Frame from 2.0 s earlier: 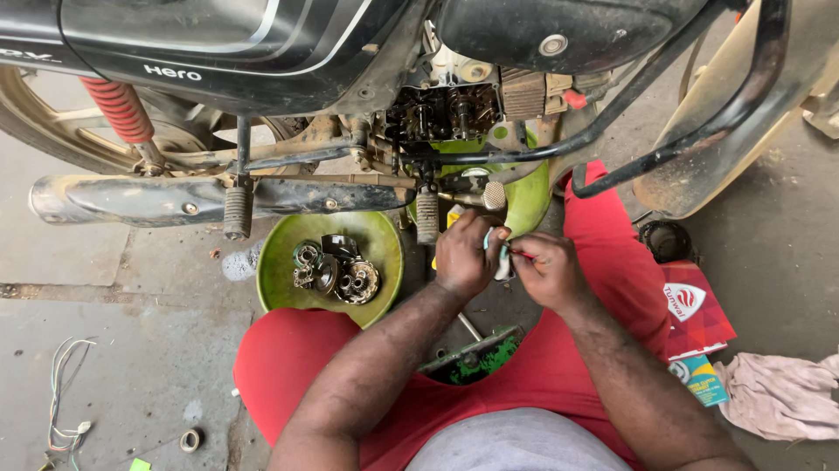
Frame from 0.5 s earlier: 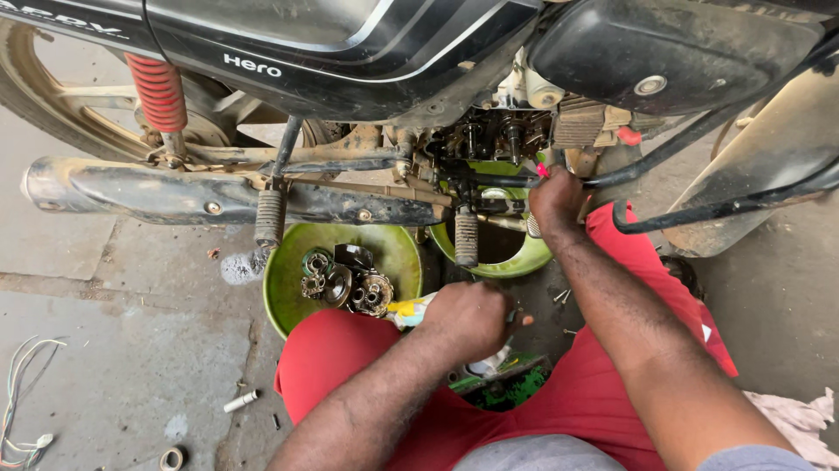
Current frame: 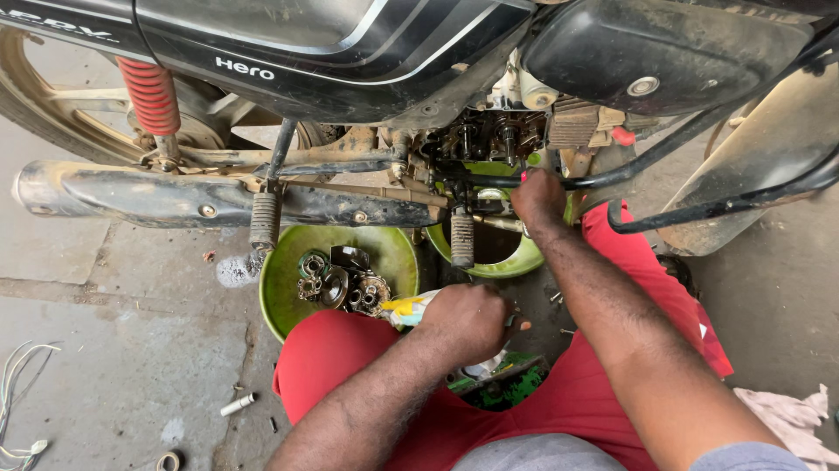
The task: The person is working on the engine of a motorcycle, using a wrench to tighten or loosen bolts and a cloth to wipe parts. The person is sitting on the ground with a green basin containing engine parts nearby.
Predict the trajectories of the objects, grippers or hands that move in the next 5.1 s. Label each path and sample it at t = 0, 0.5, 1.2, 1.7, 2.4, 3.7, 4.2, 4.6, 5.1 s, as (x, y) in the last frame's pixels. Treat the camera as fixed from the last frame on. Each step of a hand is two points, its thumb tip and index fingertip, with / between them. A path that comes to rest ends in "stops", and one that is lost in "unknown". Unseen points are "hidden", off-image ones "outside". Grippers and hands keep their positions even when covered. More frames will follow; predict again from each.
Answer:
pink-handled utility knife: (524, 177) (523, 180) (519, 179) (522, 189) (546, 228) (539, 195) (532, 180) (524, 186) (543, 208)
white, teal and yellow rag: (427, 315) (421, 316) (423, 317) (422, 318) (420, 318) (420, 312) (422, 309) (419, 305) (482, 310)
left hand: (524, 328)/(497, 319) (524, 329)/(490, 325) (523, 332)/(490, 325) (519, 331)/(487, 329) (516, 337)/(483, 333) (514, 331)/(482, 329) (516, 325)/(483, 326) (515, 321)/(484, 323) (491, 254)/(476, 271)
right hand: (523, 192)/(526, 187) (520, 194)/(524, 190) (522, 191)/(520, 189) (522, 194)/(518, 188) (549, 231)/(544, 215) (543, 199)/(544, 195) (535, 189)/(534, 186) (529, 191)/(526, 194) (546, 213)/(539, 217)

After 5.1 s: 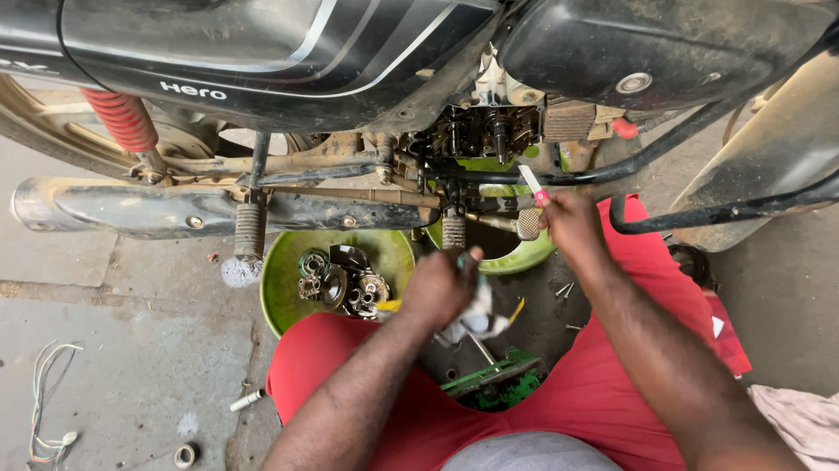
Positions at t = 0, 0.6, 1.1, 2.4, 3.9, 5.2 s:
pink-handled utility knife: (540, 196) (552, 194) (563, 191) hidden hidden hidden
white, teal and yellow rag: (472, 310) (460, 289) (430, 273) (453, 265) stops
left hand: (479, 252)/(466, 268) (403, 222)/(424, 252) (353, 203)/(377, 231) (420, 205)/(442, 232) (424, 208)/(445, 236) (427, 210)/(442, 229)
right hand: (544, 201)/(536, 206) (466, 318)/(459, 306) (567, 193)/(565, 179) (529, 162)/(526, 158) stops

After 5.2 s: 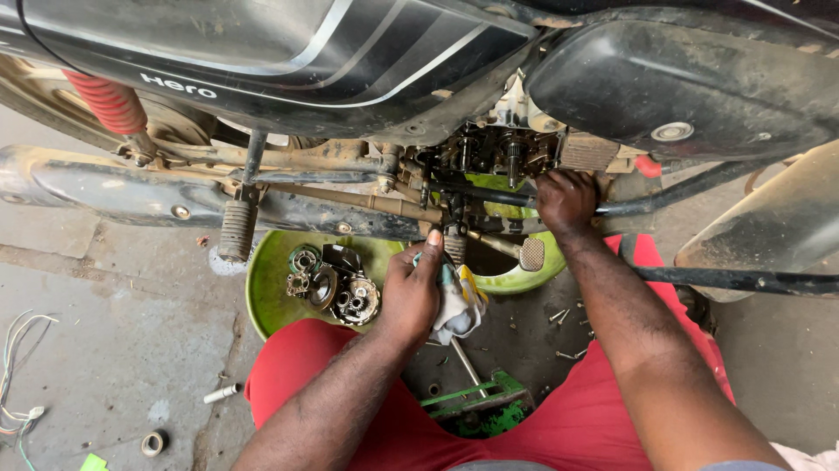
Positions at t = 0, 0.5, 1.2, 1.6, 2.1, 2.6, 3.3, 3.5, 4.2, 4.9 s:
pink-handled utility knife: hidden hidden (567, 218) hidden hidden hidden hidden hidden hidden (571, 346)
white, teal and yellow rag: (456, 301) (456, 304) (445, 301) (500, 346) (506, 398) (511, 378) (529, 360) (528, 360) (532, 355) (550, 307)
left hand: (432, 237)/(445, 257) (436, 239)/(453, 267) (438, 246)/(431, 249) (512, 301)/(499, 277) (465, 256)/(477, 246) (510, 191)/(508, 196) (507, 183)/(502, 177) (509, 181)/(503, 176) (510, 177)/(494, 179) (557, 241)/(538, 236)
right hand: (546, 186)/(540, 181) (538, 188)/(530, 184) (571, 200)/(575, 197) (527, 321)/(507, 300) (505, 382)/(510, 379) (506, 369)/(505, 359) (524, 351)/(522, 342) (526, 351)/(523, 341) (531, 342)/(531, 332) (571, 306)/(570, 306)

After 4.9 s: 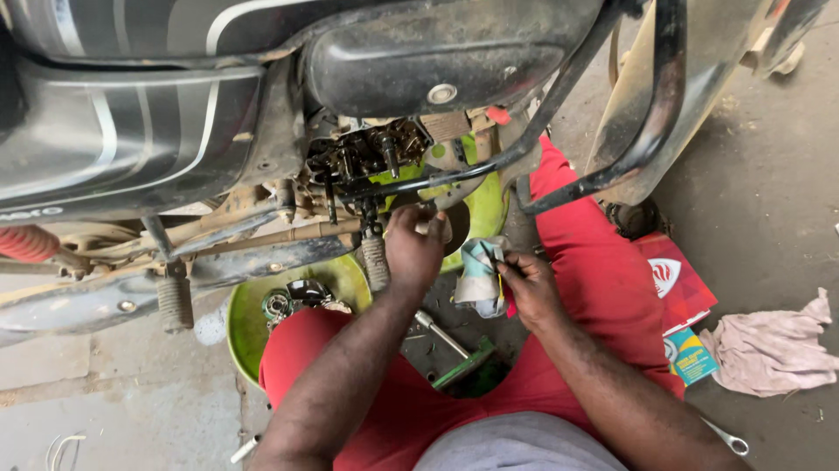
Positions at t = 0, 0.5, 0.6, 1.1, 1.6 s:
white, teal and yellow rag: (481, 275) (481, 289) (472, 284) (478, 300) (448, 287)
left hand: (446, 216)/(432, 217) (491, 286)/(475, 254) (484, 285)/(471, 252) (498, 278)/(464, 274) (432, 235)/(438, 257)
right hand: (500, 267)/(499, 267) (498, 267)/(496, 269) (503, 266)/(501, 266) (485, 299)/(479, 282) (510, 285)/(505, 286)

